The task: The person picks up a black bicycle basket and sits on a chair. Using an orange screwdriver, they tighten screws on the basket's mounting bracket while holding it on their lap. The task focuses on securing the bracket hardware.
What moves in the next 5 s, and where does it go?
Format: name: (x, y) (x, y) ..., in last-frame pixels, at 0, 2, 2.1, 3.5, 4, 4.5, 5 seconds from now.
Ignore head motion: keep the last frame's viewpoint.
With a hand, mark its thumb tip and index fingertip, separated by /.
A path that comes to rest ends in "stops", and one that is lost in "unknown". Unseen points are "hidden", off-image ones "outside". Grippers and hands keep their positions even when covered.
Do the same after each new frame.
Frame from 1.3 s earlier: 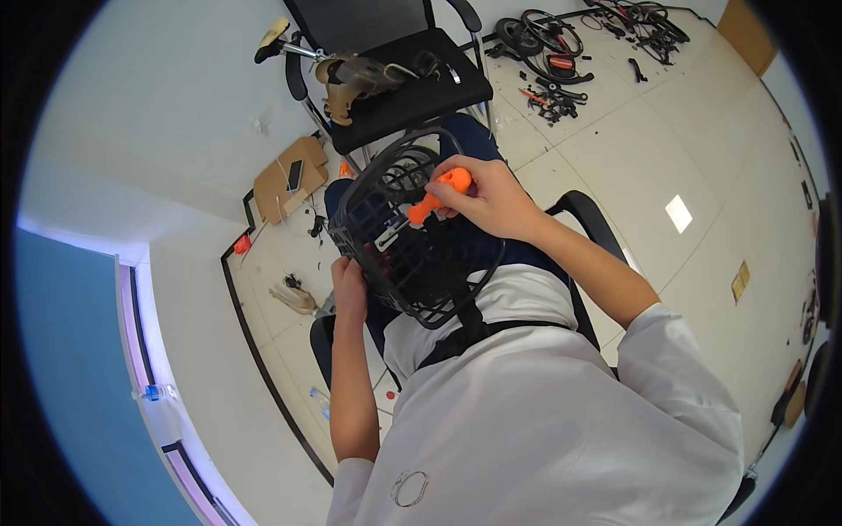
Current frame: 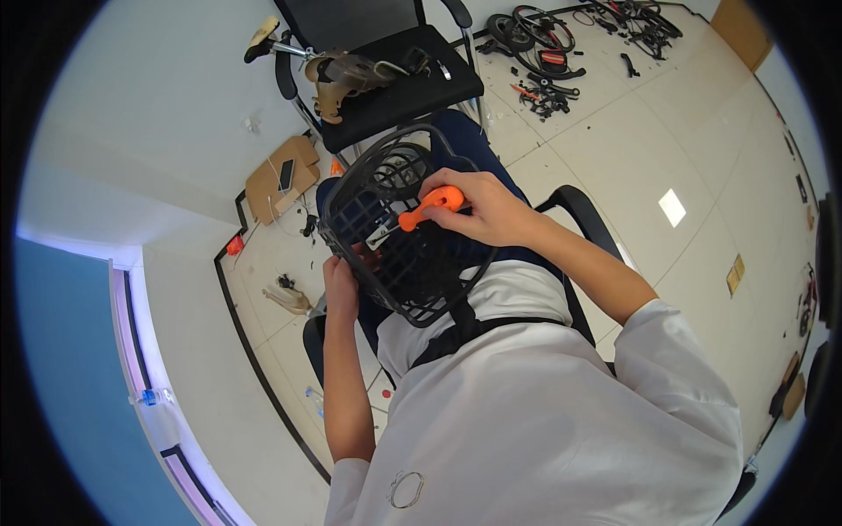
orange-handled screwdriver: (424, 210) (417, 233) (418, 230) (424, 218) (432, 209) stops
right hand: (433, 216)/(428, 198) (440, 243)/(427, 221) (441, 240)/(432, 217) (452, 226)/(432, 218) (456, 219)/(435, 205) stops

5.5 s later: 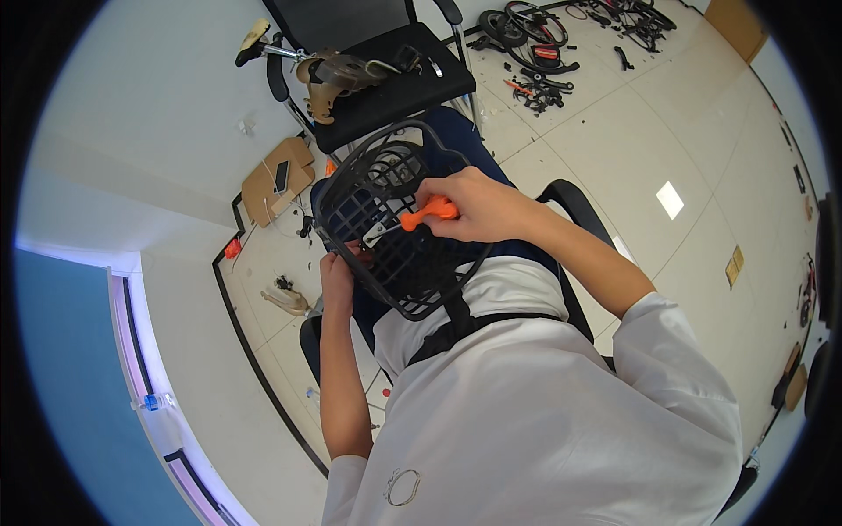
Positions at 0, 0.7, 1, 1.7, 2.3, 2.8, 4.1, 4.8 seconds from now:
orange-handled screwdriver: (421, 216) (420, 216) (415, 229) (415, 214) (418, 221) (410, 222) (428, 197) (426, 195)
left hand: (351, 247)/(360, 242) (352, 247)/(361, 242) (352, 248)/(360, 243) (353, 251)/(360, 246) (358, 249)/(362, 242) (354, 248)/(361, 241) (357, 242)/(368, 231) (355, 243)/(370, 228)
right hand: (437, 224)/(429, 207) (418, 218)/(424, 205) (423, 233)/(420, 212) (423, 223)/(418, 186) (443, 230)/(436, 231) (431, 233)/(411, 225) (441, 201)/(432, 185) (441, 201)/(430, 185)

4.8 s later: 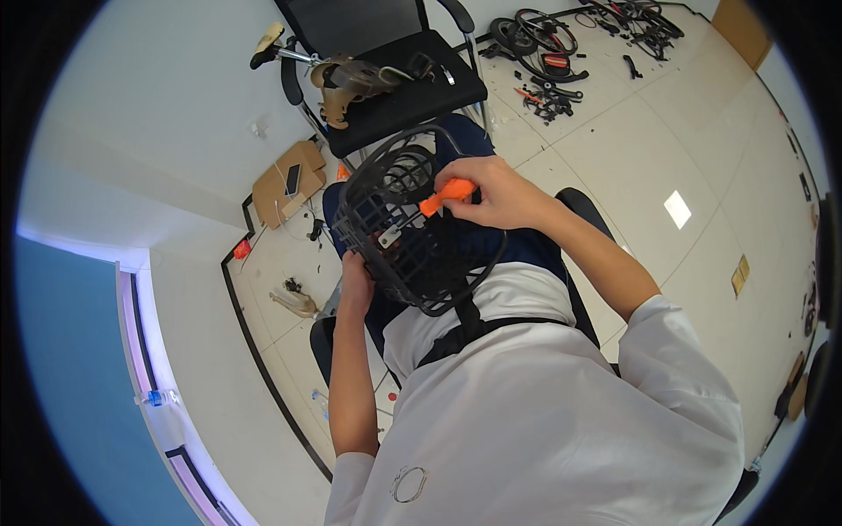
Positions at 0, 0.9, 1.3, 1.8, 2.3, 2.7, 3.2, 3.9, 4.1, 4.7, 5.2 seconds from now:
right hand: (454, 206)/(444, 190) (462, 212)/(470, 191) (457, 202)/(468, 182) (452, 195)/(470, 183) (449, 222)/(461, 199) (445, 208)/(450, 185) (453, 211)/(459, 189) (473, 216)/(460, 193) (474, 223)/(465, 204) (457, 209)/(463, 190) (455, 211)/(467, 187)

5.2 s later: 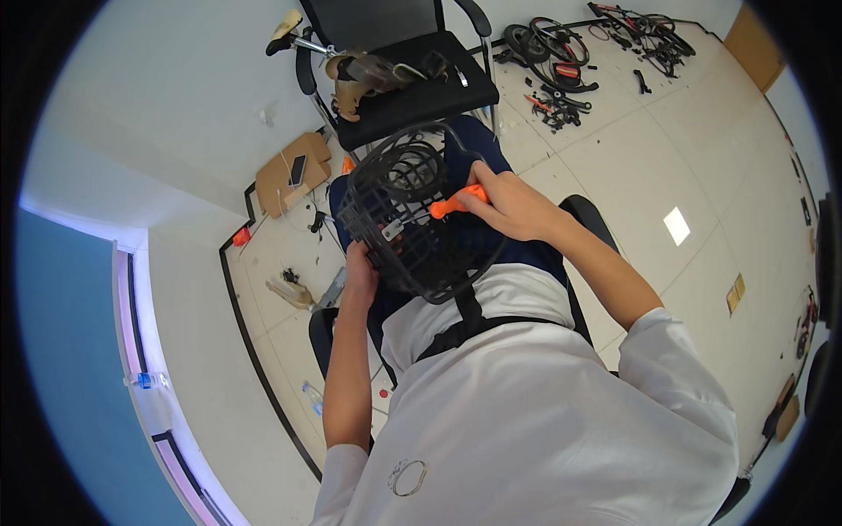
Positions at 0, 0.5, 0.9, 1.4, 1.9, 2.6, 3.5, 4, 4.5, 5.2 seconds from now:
black plastic bicycle basket: (421, 213) (421, 213) (421, 213) (420, 215) (441, 232) (550, 232) (528, 231) (516, 231) (510, 230) (497, 226)
orange-handled screwdriver: (450, 205) (453, 204) (454, 201) (453, 203) (499, 203) (545, 200) (549, 215) (550, 218) (548, 217) (533, 208)
left hand: (369, 237)/(384, 224) (370, 237)/(384, 226) (370, 235)/(383, 226) (371, 233)/(383, 227) (410, 279)/(407, 238) (466, 278)/(465, 265) (457, 284)/(455, 276) (450, 284)/(450, 274) (449, 281)/(449, 275) (443, 273)/(444, 262)
right hand: (464, 209)/(476, 186) (468, 205)/(480, 182) (467, 198)/(481, 178) (465, 205)/(475, 185) (520, 185)/(519, 201) (563, 168)/(549, 181) (568, 192)/(557, 194) (567, 189)/(557, 203) (564, 188)/(555, 194) (557, 187)/(548, 190)

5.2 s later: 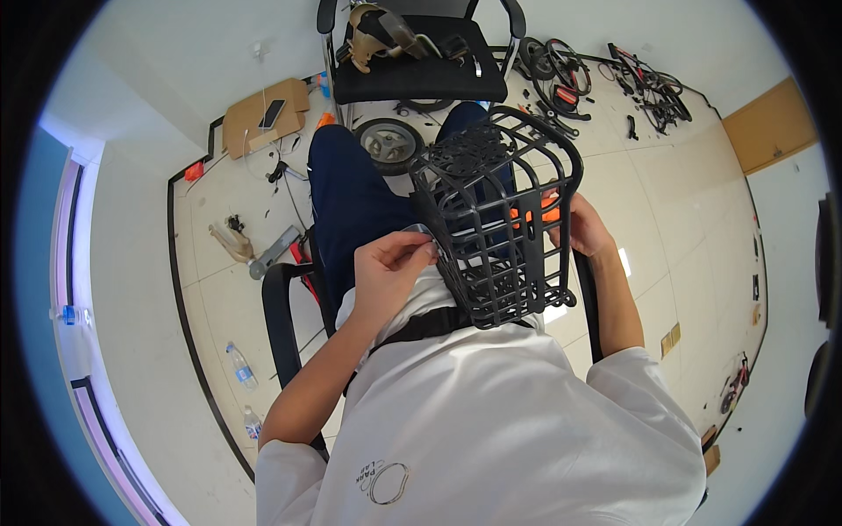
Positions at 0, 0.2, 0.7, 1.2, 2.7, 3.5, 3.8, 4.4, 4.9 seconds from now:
black plastic bicycle basket: (496, 217) (496, 218) (498, 217) (492, 213) (499, 215) (502, 228) (494, 222) (479, 191) (467, 191)
orange-handled screwdriver: (529, 210) (527, 208) (533, 210) (525, 213) (472, 205) (467, 233) (464, 236) (465, 222) (443, 199)
left hand: (428, 252)/(431, 241) (429, 253)/(431, 242) (430, 255)/(431, 248) (426, 255)/(427, 248) (432, 260)/(433, 252) (409, 243)/(408, 230) (406, 250)/(404, 237) (416, 223)/(416, 215) (406, 214)/(407, 208)
right hand: (559, 197)/(547, 197) (556, 191)/(538, 191) (555, 192)/(539, 189) (551, 191)/(538, 199) (482, 211)/(464, 201) (451, 265)/(436, 228) (451, 261)/(436, 226) (459, 244)/(436, 222) (429, 219)/(424, 202)

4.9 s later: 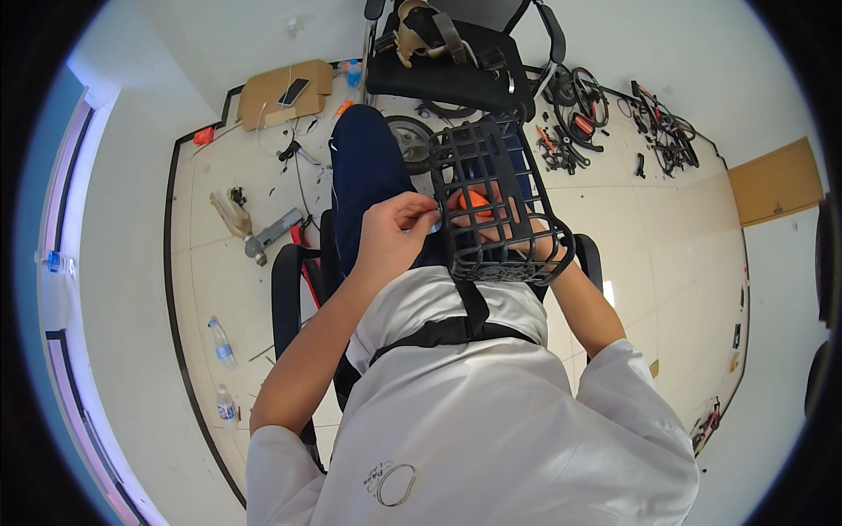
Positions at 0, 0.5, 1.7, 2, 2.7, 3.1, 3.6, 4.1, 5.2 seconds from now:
black plastic bicycle basket: (497, 201) (491, 203) (486, 204) (490, 203) (490, 202) (492, 202) (494, 203) (480, 193) (476, 195)
orange-handled screwdriver: (472, 205) (475, 225) (473, 227) (477, 225) (477, 227) (478, 226) (482, 223) (555, 187) (524, 177)
left hand: (432, 214)/(435, 208) (428, 214)/(434, 214) (419, 222)/(424, 218) (428, 217)/(429, 219) (422, 219)/(424, 213) (430, 214)/(432, 218) (425, 219)/(429, 214) (422, 213)/(422, 209) (418, 217)/(418, 210)
right hand: (457, 223)/(452, 205) (469, 229)/(456, 216) (466, 249)/(455, 220) (466, 247)/(452, 220) (466, 247)/(452, 217) (467, 246)/(456, 215) (467, 246)/(452, 212) (567, 144)/(549, 161) (558, 151)/(534, 168)

